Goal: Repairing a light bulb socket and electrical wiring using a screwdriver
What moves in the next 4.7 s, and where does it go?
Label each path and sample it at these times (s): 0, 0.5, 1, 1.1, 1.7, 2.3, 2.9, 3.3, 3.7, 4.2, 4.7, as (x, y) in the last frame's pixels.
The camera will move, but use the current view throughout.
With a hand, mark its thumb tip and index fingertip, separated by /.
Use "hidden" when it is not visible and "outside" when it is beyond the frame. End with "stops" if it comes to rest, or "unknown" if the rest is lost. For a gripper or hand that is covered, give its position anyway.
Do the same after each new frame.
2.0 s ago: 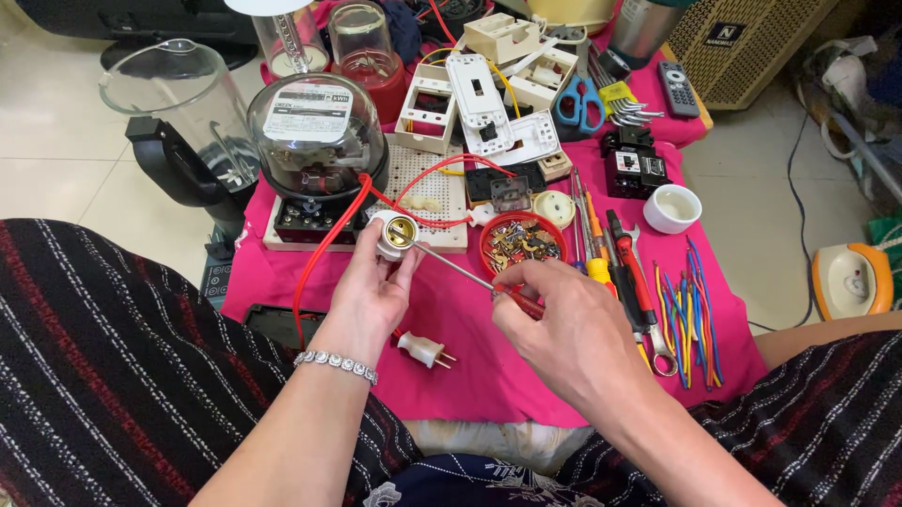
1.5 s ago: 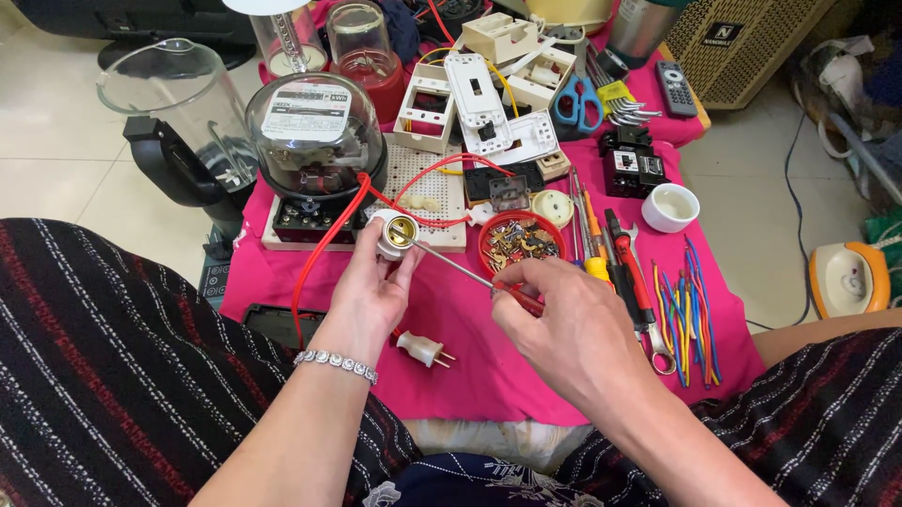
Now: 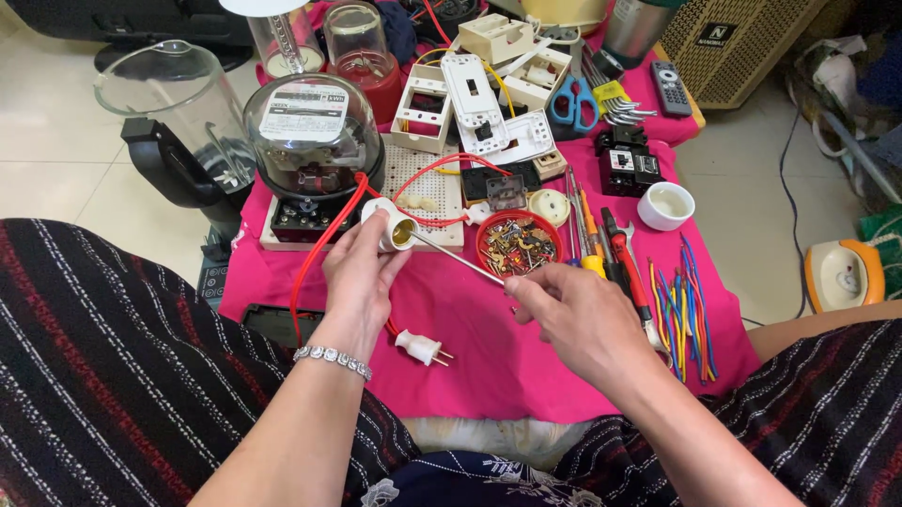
right hand: (518, 289)/(520, 304) (517, 292)/(520, 302) (517, 285)/(517, 312) (521, 276)/(515, 311) (517, 277)/(508, 289) (501, 292)/(517, 287) (502, 294)/(515, 285) (502, 286)/(516, 274) (509, 275)/(505, 290) (517, 271)/(513, 285) (510, 285)/(508, 300)

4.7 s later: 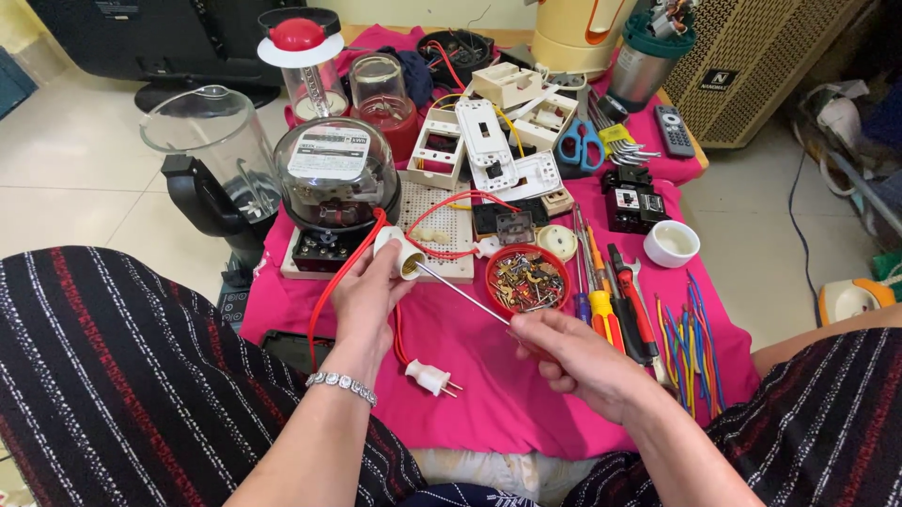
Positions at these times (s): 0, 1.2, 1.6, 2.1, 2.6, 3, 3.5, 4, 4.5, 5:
right hand: (518, 321)/(517, 335) (527, 312)/(521, 334) (527, 315)/(531, 332) (526, 322)/(530, 334) (527, 323)/(530, 333) (528, 323)/(532, 331) (534, 309)/(538, 327) (510, 328)/(500, 314) (516, 322)/(498, 313) (507, 335)/(481, 315)

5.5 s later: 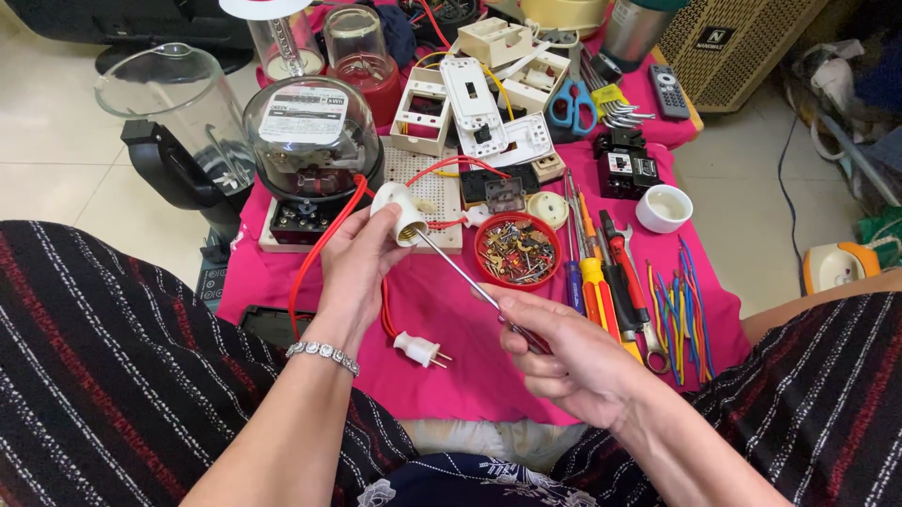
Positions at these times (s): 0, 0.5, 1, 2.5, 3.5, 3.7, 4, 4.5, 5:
long screwdriver with red handle: (493, 303) (506, 307) (511, 315) (503, 318) (532, 286) (523, 295) stops
left hand: (390, 210)/(393, 206) (399, 209)/(387, 199) (436, 226)/(393, 199) (426, 211)/(395, 205) (360, 206)/(378, 202) (357, 204)/(371, 192) (357, 203)/(368, 206) stops
right hand: (507, 307)/(475, 289) (519, 315)/(491, 302) (506, 334)/(496, 297) (506, 333)/(505, 314) (525, 296)/(513, 274) (527, 318)/(512, 284) (525, 312)/(509, 278) (524, 314)/(507, 281) (521, 320)/(504, 283)

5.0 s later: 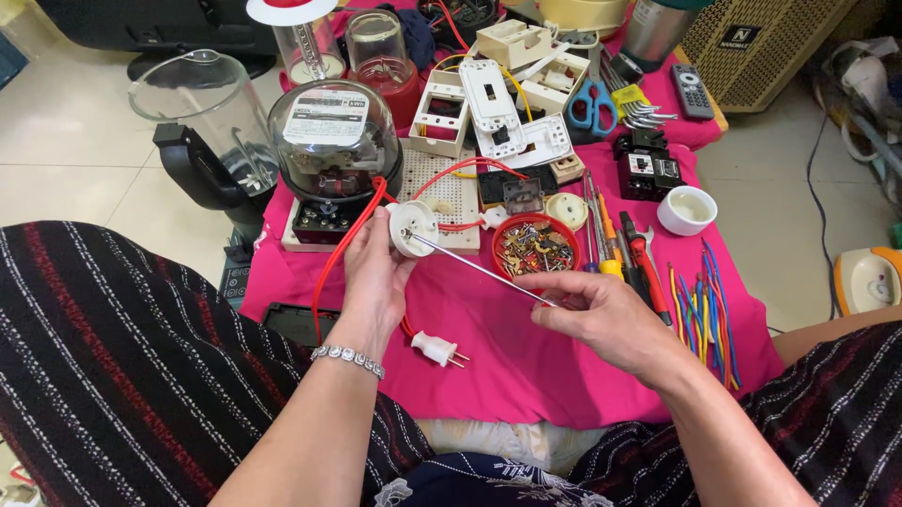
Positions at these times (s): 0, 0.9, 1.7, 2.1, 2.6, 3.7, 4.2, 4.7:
white light bulb socket: (413, 228) (411, 230) (413, 228) (413, 228) (411, 230) (413, 228) (413, 226) (407, 210)
right hand: (539, 322)/(522, 285) (536, 315)/(520, 289) (521, 324)/(534, 305) (542, 299)/(538, 324) (538, 299)/(536, 321) (529, 323)/(544, 309) (536, 307)/(535, 321) (546, 309)/(543, 321)

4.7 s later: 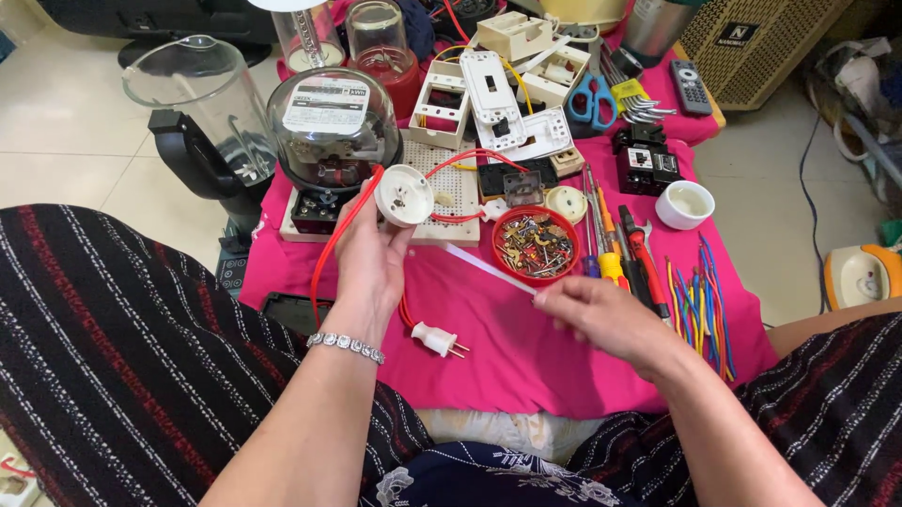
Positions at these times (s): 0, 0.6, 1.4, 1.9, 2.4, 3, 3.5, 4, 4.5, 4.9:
white light bulb socket: (404, 197) (424, 194) (424, 199) (424, 219) (461, 205) (471, 245) (474, 256) stops
long screwdriver with red handle: (533, 292) (498, 338) stops
small metal screw: hidden hidden hidden hidden (527, 273) (528, 244) (523, 240) (514, 246) stops
left hand: (368, 180)/(375, 190) (392, 176)/(402, 187) (392, 185)/(431, 209) (398, 209)/(437, 220) (476, 230)/(447, 193) (486, 266)/(459, 245) (496, 248)/(502, 233) (510, 255)/(513, 243) (507, 257)/(511, 250) (505, 256)/(506, 249)
right hand: (543, 298)/(540, 310) (515, 354)/(519, 325) (538, 303)/(541, 305) (531, 302)/(529, 295) (531, 280)/(530, 272) (533, 252)/(536, 233) (529, 247)/(528, 234) (518, 248)/(514, 242) (521, 245)/(509, 256) (521, 243)/(513, 250)

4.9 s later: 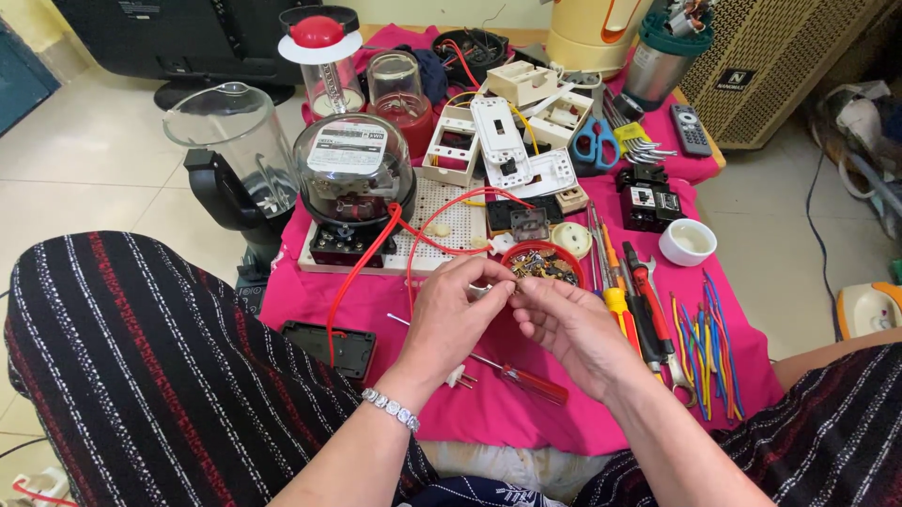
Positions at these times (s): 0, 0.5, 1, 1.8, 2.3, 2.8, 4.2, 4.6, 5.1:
small metal screw: (516, 282) (516, 283) (518, 283) (518, 283) (516, 282) (516, 285) (479, 280) (427, 264) (426, 271)
left hand: (509, 291)/(510, 284) (509, 294)/(510, 285) (508, 293)/(511, 285) (509, 292)/(512, 284) (508, 292)/(511, 284) (510, 291)/(513, 284) (501, 287)/(502, 278) (454, 257)/(455, 254) (451, 258)/(456, 253)
right hand: (526, 279)/(518, 285) (522, 281)/(511, 295) (526, 280)/(518, 285) (523, 282)/(512, 291) (524, 276)/(517, 283) (520, 288)/(512, 289) (518, 293)/(518, 292) (522, 335)/(517, 328) (512, 342)/(504, 328)

